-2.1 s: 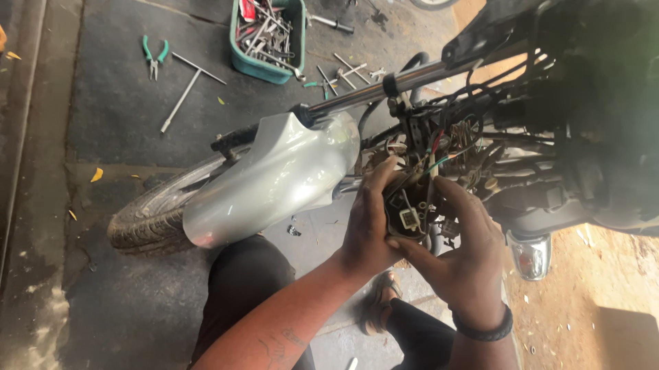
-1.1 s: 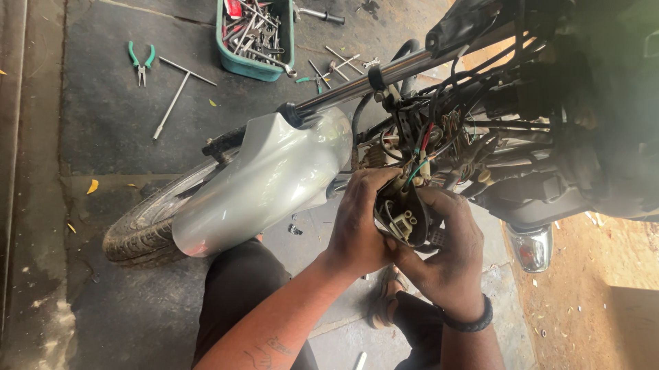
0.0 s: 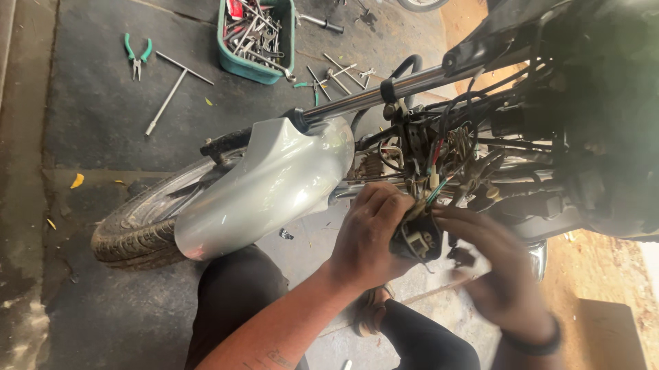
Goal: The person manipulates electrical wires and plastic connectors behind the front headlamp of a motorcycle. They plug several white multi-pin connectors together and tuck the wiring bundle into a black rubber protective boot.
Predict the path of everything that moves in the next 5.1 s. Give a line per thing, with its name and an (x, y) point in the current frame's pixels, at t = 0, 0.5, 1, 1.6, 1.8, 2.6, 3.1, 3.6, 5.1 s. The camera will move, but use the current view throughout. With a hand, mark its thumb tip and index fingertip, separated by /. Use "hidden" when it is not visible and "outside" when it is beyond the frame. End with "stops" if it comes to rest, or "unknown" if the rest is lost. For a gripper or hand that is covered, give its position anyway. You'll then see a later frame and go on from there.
black rubber protective boot: (416, 236) (411, 238) (420, 243) (423, 241) (425, 240) (412, 239) (415, 240) (415, 224) (392, 213)
wiring harness with multi-pin connectors: (430, 192) (431, 201) (441, 201) (443, 207) (444, 205) (440, 203) (442, 202) (434, 189) (436, 191)
left hand: (428, 241)/(414, 203) (417, 244)/(415, 207) (414, 247)/(427, 213) (422, 259)/(430, 221) (420, 261)/(434, 220) (416, 250)/(413, 225) (427, 248)/(425, 229) (411, 212)/(423, 199) (400, 233)/(389, 197)
right hand: (441, 268)/(443, 221) (439, 206)/(420, 191) (463, 203)/(467, 197) (475, 185)/(448, 161) (457, 183)/(432, 159) (440, 213)/(454, 198) (469, 234)/(477, 230) (468, 213)/(426, 190) (534, 260)/(546, 217)

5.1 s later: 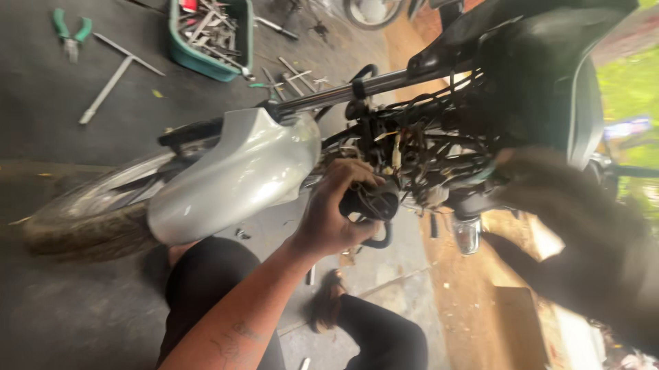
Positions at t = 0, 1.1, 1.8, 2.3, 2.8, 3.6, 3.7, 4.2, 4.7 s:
black rubber protective boot: (371, 200) (368, 200) (358, 194) (368, 189) (375, 191) (383, 180) (380, 180) (371, 181) (371, 217)
wiring harness with multi-pin connectors: (410, 180) (406, 190) (418, 180) (423, 170) (421, 165) (426, 159) (429, 161) (413, 170) (406, 193)
cream plastic connector with red wires: (396, 156) (396, 156) (411, 155) (410, 146) (411, 143) (411, 133) (413, 135) (411, 119) (425, 117)
left hand: (377, 219)/(369, 185) (368, 211)/(367, 186) (400, 145)/(402, 157) (409, 144)/(403, 159) (416, 138)/(393, 159) (417, 127)/(404, 141) (421, 130)/(413, 136) (410, 115)/(404, 131) (388, 232)/(381, 194)
right hand: (492, 235)/(502, 198) (403, 201)/(421, 195) (400, 184)/(410, 175) (400, 182)/(413, 168) (403, 177)/(417, 164) (405, 167)/(406, 154) (405, 170)/(391, 155) (398, 194)/(389, 195) (381, 241)/(397, 221)

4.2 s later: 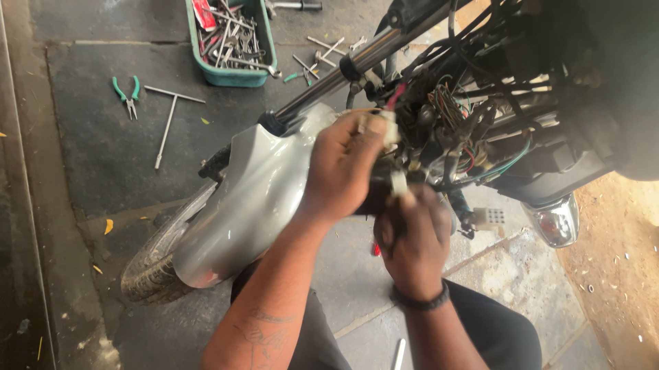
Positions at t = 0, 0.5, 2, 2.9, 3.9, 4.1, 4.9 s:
black rubber protective boot: (373, 197) (384, 236) (396, 256) (397, 270) (387, 251) (383, 269) (405, 284)
wiring harness with multi-pin connectors: (422, 175) (423, 201) (410, 197) (412, 198) (404, 200) (400, 197) (423, 201)
cream plastic connector with red wires: (388, 125) (421, 124) stops
left hand: (380, 123)/(390, 137) (400, 255)/(392, 208) (405, 274)/(394, 250) (418, 267)/(387, 234) (415, 271)/(387, 223) (432, 256)/(409, 222) (416, 250)/(420, 246)
right hand: (407, 208)/(399, 210) (404, 260)/(421, 234) (416, 275)/(421, 295) (438, 260)/(407, 257) (397, 214)/(392, 213) (396, 217)/(393, 217) (414, 217)/(400, 228)

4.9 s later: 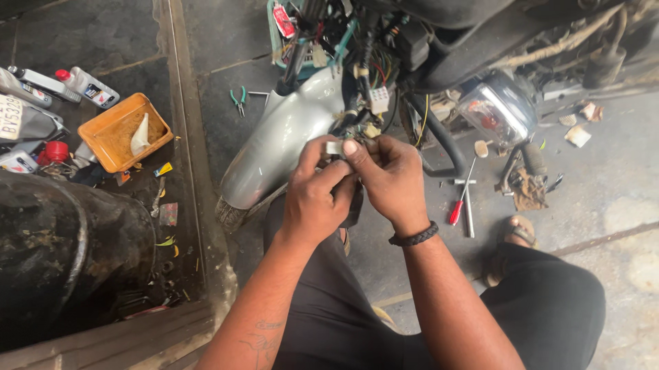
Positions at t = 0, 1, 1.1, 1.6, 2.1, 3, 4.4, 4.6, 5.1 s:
black rubber protective boot: (352, 206) (313, 207) (308, 202) (303, 204) (381, 198) (370, 193) (373, 218) (359, 199) (321, 163)
wiring harness with multi-pin connectors: (360, 131) (359, 145) (361, 147) (358, 146) (382, 132) (361, 125) (355, 136) (347, 126) (326, 120)
left hand: (354, 173)/(352, 167) (336, 167)/(352, 161) (326, 160)/(348, 167) (322, 161)/(352, 175) (382, 174)/(366, 165) (359, 174)/(356, 151) (356, 188)/(356, 166) (347, 172)/(340, 133) (421, 6)/outside
right hand: (352, 145)/(362, 164) (371, 159)/(379, 153) (373, 154)/(380, 144) (371, 152)/(381, 142) (396, 152)/(409, 153) (341, 155)/(361, 115) (407, 39)/(399, 48) (406, 38)/(398, 52) (465, 68)/(445, 49)

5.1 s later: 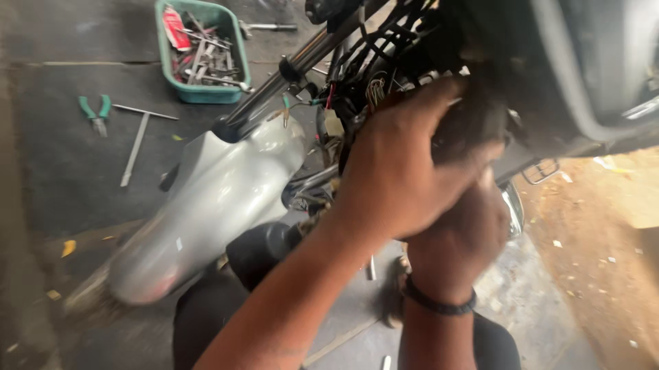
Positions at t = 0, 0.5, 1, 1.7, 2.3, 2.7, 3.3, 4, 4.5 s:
wiring harness with multi-pin connectors: (324, 211) (326, 183) (321, 175) (317, 187) (322, 179) (339, 191) (369, 139) (359, 152) (285, 190)
left hand: (506, 144)/(464, 86) (464, 139)/(468, 74) (433, 122)/(434, 97) (423, 130)/(454, 113) (442, 121)/(470, 117) (487, 136)/(485, 135) (505, 110)/(508, 109) (494, 124)/(498, 117) (385, 173)/(394, 171)
right hand: (481, 184)/(459, 158) (477, 170)/(460, 164) (430, 176)/(461, 166) (454, 193)/(458, 179) (503, 257)/(531, 239) (597, 216)/(625, 206) (648, 208)/outside outside outside

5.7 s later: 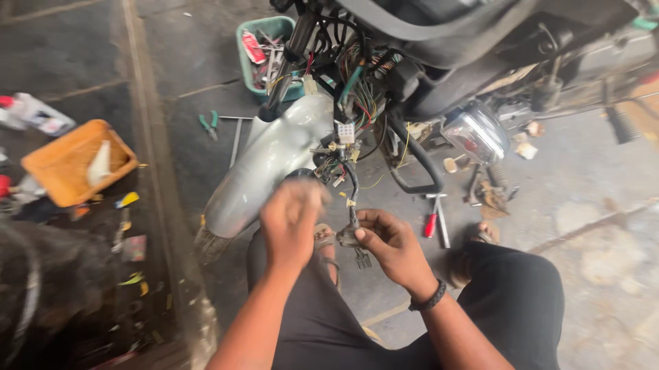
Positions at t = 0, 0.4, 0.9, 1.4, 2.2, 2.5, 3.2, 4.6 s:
black rubber protective boot: (301, 179) (303, 220) (303, 228) (306, 227) (355, 244) (351, 246) (345, 240) (336, 236)
wiring harness with multi-pin connectors: (338, 162) (318, 164) (315, 153) (308, 162) (349, 164) (343, 163) (346, 166) (351, 174)
left hand: (321, 198)/(320, 194) (318, 182)/(303, 142) (321, 133)/(303, 107) (303, 150)/(308, 128) (352, 167)/(327, 117) (350, 173)/(338, 154) (324, 156)/(331, 164) (359, 219)/(333, 178)
right hand: (359, 232)/(354, 220) (338, 272)/(335, 251) (357, 254)/(354, 237) (378, 238)/(374, 221) (372, 239)/(385, 206) (371, 246)/(380, 217) (366, 210)/(380, 187) (351, 251)/(365, 241)

